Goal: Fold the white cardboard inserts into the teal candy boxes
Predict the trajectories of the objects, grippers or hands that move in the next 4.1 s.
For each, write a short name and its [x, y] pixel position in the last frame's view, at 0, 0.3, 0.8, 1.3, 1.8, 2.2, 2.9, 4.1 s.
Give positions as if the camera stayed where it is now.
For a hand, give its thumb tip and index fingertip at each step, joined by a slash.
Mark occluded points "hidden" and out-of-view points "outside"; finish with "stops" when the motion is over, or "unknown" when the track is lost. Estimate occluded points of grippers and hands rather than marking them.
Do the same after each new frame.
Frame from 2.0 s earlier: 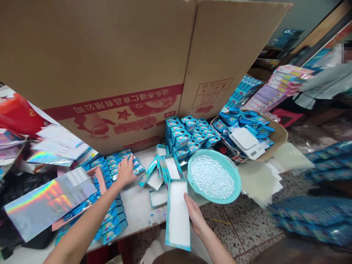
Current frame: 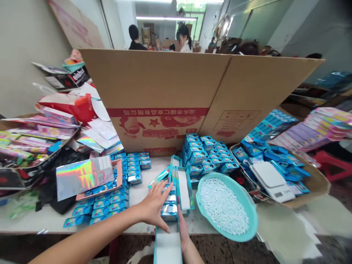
teal display tray with white interior: [168, 238] [184, 220] [207, 216] [211, 219] [202, 206] [202, 208] [203, 212] [199, 219]
bunch of three teal candy boxes: [169, 202] [187, 198] [215, 203] [218, 201] [207, 185] [207, 182] [210, 188] [206, 191]
bunch of three teal candy boxes: [145, 160] [145, 160] [146, 157] [150, 153] [192, 196] [202, 212] [211, 221] [203, 231]
left hand: [168, 231]/[173, 186] [149, 174]/[146, 165] [147, 164]/[146, 150] [151, 157]/[151, 146] [181, 203]/[200, 175] [196, 222]/[213, 196] [203, 234]/[221, 202] [191, 239]/[216, 214]
right hand: [177, 203]/[160, 204] [194, 203]/[173, 205] [214, 209]/[198, 205] [220, 208]/[200, 205] [216, 194]/[195, 189] [216, 194]/[197, 187] [218, 200]/[201, 192] [214, 205]/[196, 197]

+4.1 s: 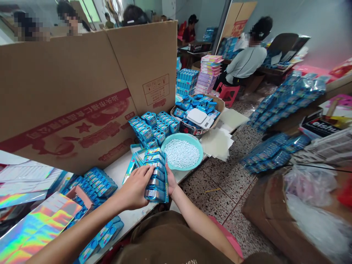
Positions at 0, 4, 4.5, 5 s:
teal display tray with white interior: [158, 180] [262, 239] stops
bunch of three teal candy boxes: [155, 158] [253, 218] stops
bunch of three teal candy boxes: [156, 184] [268, 252] stops
left hand: [149, 195]/[157, 167] [255, 206]/[259, 206] unknown

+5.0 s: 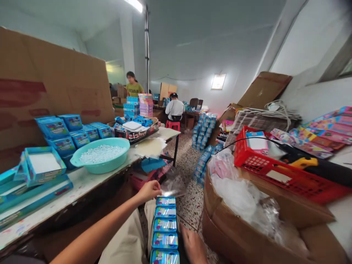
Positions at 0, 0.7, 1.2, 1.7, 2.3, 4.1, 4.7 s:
teal display tray with white interior: [165, 236] [165, 236] [165, 236] [165, 236] [165, 236] [167, 227] [168, 230]
clear plastic sleeve: [175, 183] [169, 190] [168, 193] [168, 195] [165, 196] [167, 192] [169, 191]
right hand: [181, 224]/[178, 228] [177, 189]/[175, 191] unknown

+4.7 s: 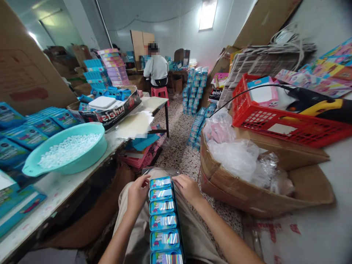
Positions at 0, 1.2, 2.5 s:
teal display tray with white interior: [164, 222] [164, 222] [165, 230]
clear plastic sleeve: [161, 175] [159, 169] [160, 192]
left hand: [149, 182]/[152, 179] [148, 208]/[152, 201] [153, 234]/[156, 234]
right hand: [175, 180]/[172, 180] [175, 200]/[174, 201] [181, 213]/[182, 222]

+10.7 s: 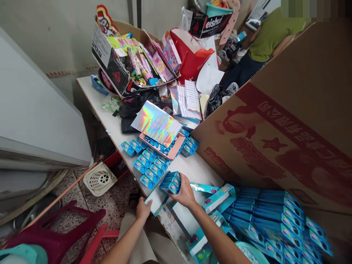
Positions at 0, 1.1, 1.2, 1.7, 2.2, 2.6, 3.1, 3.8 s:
teal display tray with white interior: [158, 198] [158, 195] [158, 195] [159, 196] [161, 198] [161, 195] [165, 192] [177, 180]
bunch of three teal candy boxes: [171, 183] [172, 180] [172, 180] [172, 180] [172, 180] [172, 180] [172, 180] [189, 167]
bunch of three teal candy boxes: [190, 146] [188, 143] [187, 145] [193, 171] [157, 204] [157, 198] [159, 198] [177, 188]
right hand: [171, 192]/[179, 172] [182, 151]/[191, 136] [183, 154]/[191, 138] [191, 181]/[202, 160] [158, 217]/[170, 192] [157, 211]/[168, 190] [158, 207]/[166, 189] [196, 188]/[197, 175]

